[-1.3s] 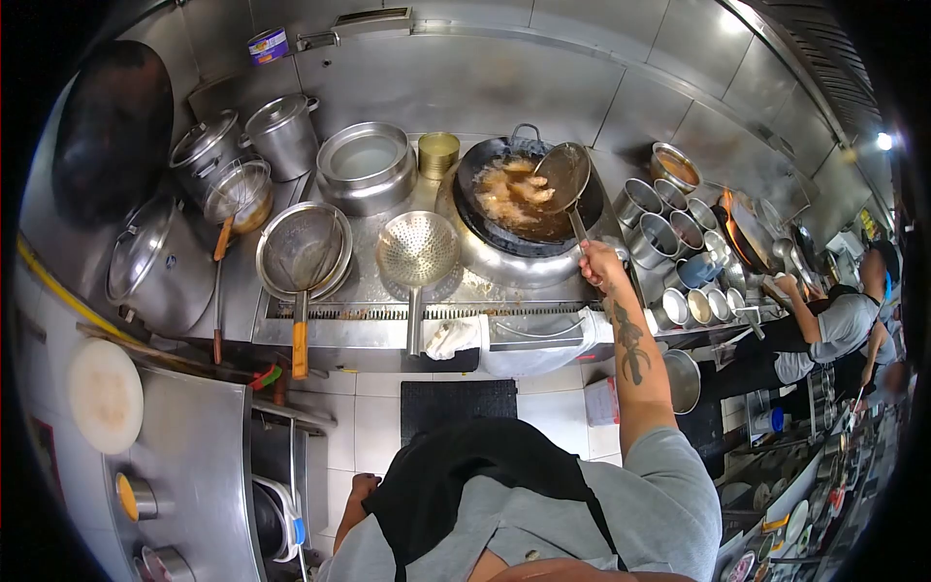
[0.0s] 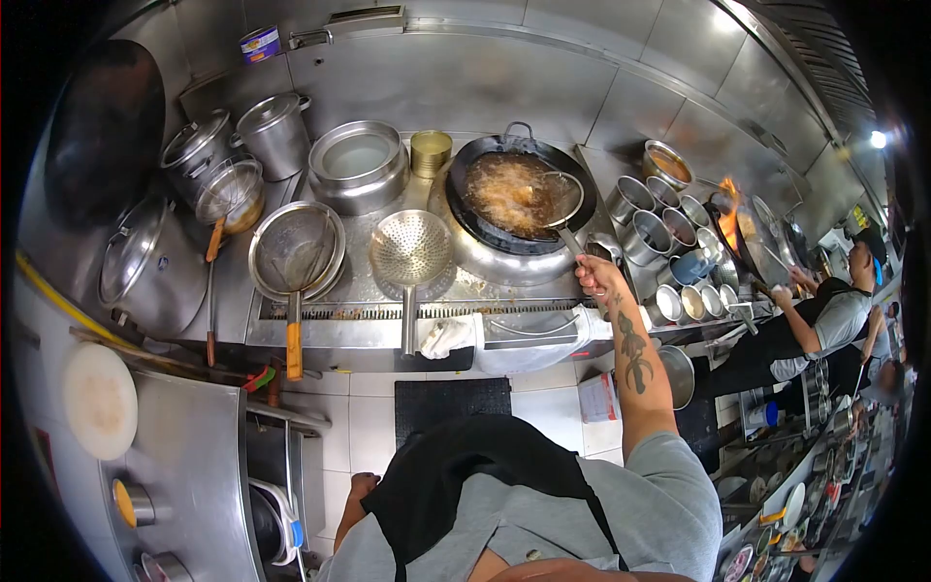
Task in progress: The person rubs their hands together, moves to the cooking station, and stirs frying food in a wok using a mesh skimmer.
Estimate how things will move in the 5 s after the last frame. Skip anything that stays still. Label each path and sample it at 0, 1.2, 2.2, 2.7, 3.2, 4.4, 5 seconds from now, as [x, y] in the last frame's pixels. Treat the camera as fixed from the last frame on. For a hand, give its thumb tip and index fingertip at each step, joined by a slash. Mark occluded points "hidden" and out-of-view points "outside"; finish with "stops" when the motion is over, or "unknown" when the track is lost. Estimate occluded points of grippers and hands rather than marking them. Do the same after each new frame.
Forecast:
metal mesh skimmer: [557, 205] [564, 181] [587, 173] [518, 138] [412, 169] [299, 245] [306, 251]
left hand: [383, 481]/[380, 481] [377, 479]/[375, 484] [382, 482]/[378, 484] [373, 478]/[369, 484] [347, 494]/[345, 500] [348, 516]/[349, 514] [338, 495]/[339, 498]
right hand: [583, 259]/[578, 259] [586, 255]/[580, 252] [611, 239]/[606, 238] [547, 225]/[540, 219] [427, 243]/[426, 236] [322, 335]/[314, 340] [335, 351]/[334, 364]

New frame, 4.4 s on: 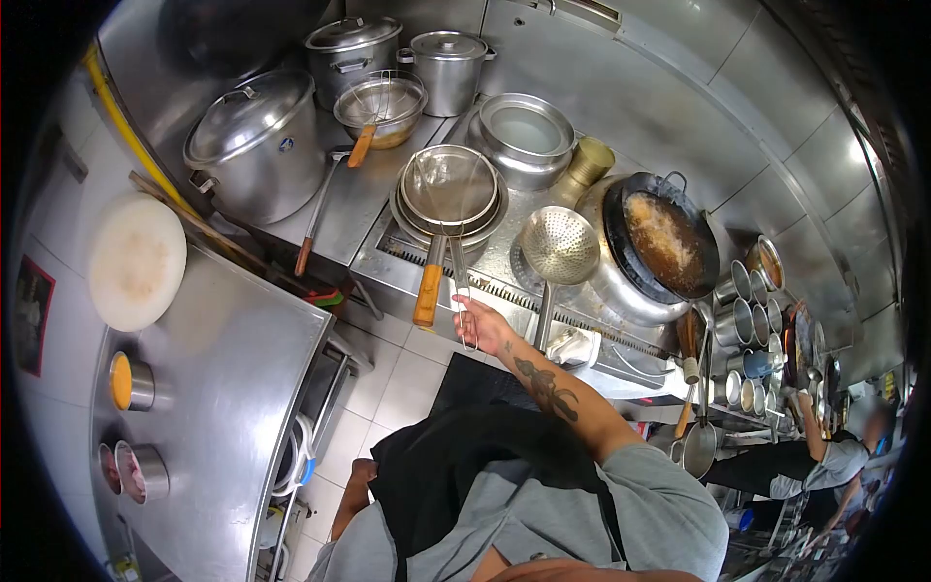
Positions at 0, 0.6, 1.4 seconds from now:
left hand: [374, 472]/[374, 470] [378, 451]/[378, 454] [428, 427]/[429, 427]
right hand: [467, 300]/[453, 301] [476, 322]/[463, 333] [567, 493]/[564, 500]

